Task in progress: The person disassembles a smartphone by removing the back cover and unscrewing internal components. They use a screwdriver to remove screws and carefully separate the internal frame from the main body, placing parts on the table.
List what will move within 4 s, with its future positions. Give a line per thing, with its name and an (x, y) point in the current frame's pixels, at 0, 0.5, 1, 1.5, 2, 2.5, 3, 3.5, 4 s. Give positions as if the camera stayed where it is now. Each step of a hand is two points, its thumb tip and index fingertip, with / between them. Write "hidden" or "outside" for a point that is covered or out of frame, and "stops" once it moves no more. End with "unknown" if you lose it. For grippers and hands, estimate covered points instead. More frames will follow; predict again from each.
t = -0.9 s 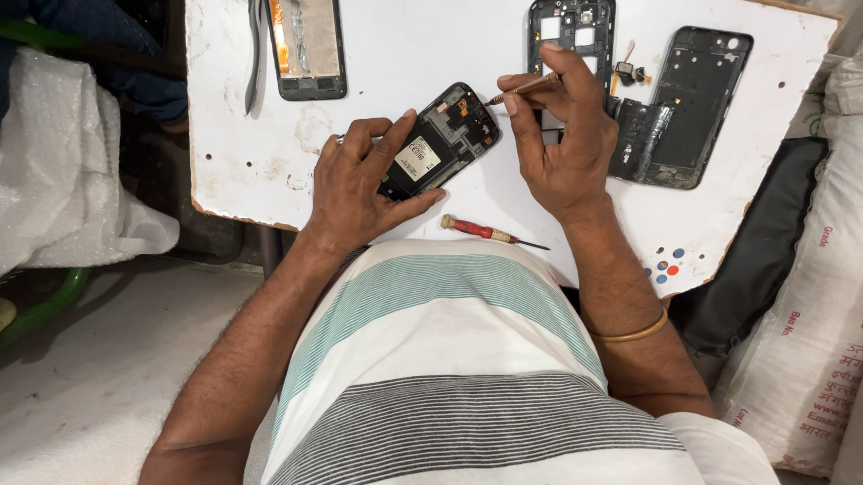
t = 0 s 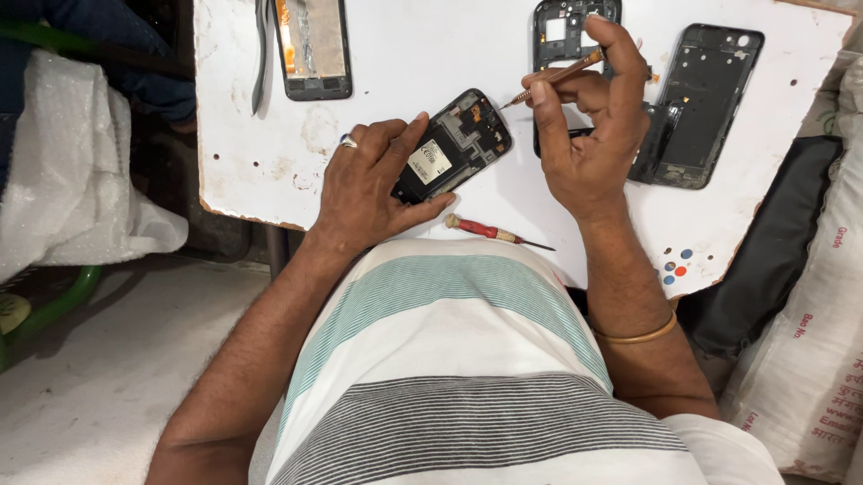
brown metal precision screwdriver: (554, 77) (560, 80) (523, 88) (525, 89) (527, 85) (551, 78) (555, 76) (554, 74) (549, 83)
left hand: (451, 205)/(421, 118) (448, 191)/(418, 126) (452, 208)/(423, 134) (451, 208)/(421, 135) (450, 207)/(422, 135) (464, 131)/(464, 101) (486, 118)/(481, 106) (482, 109)/(477, 101) (401, 90)/(403, 97)
right hand: (542, 82)/(592, 28) (545, 81)/(599, 27) (515, 90)/(537, 56) (517, 90)/(540, 55) (519, 89)/(553, 49) (542, 81)/(584, 37) (545, 74)/(588, 26) (542, 74)/(585, 24) (546, 81)/(583, 36)

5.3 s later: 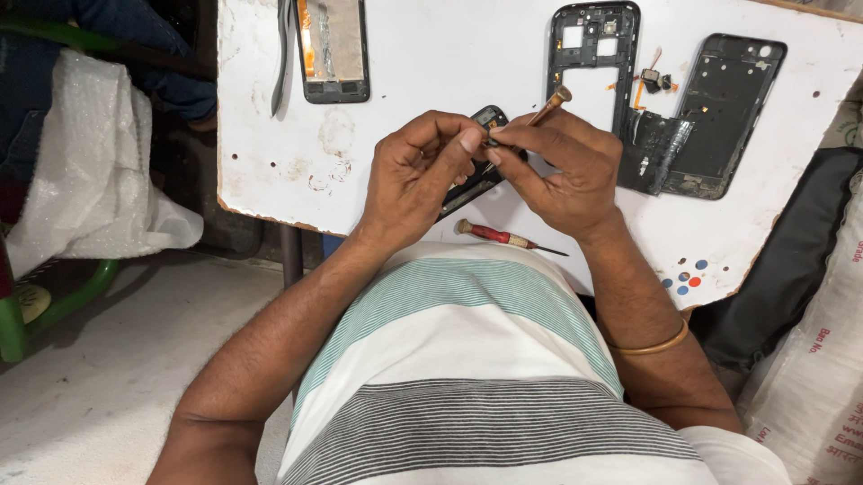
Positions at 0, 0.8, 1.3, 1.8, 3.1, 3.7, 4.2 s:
brown metal precision screwdriver: (535, 120) (537, 121) (535, 121) (536, 121) (521, 128) (528, 126) (517, 128)

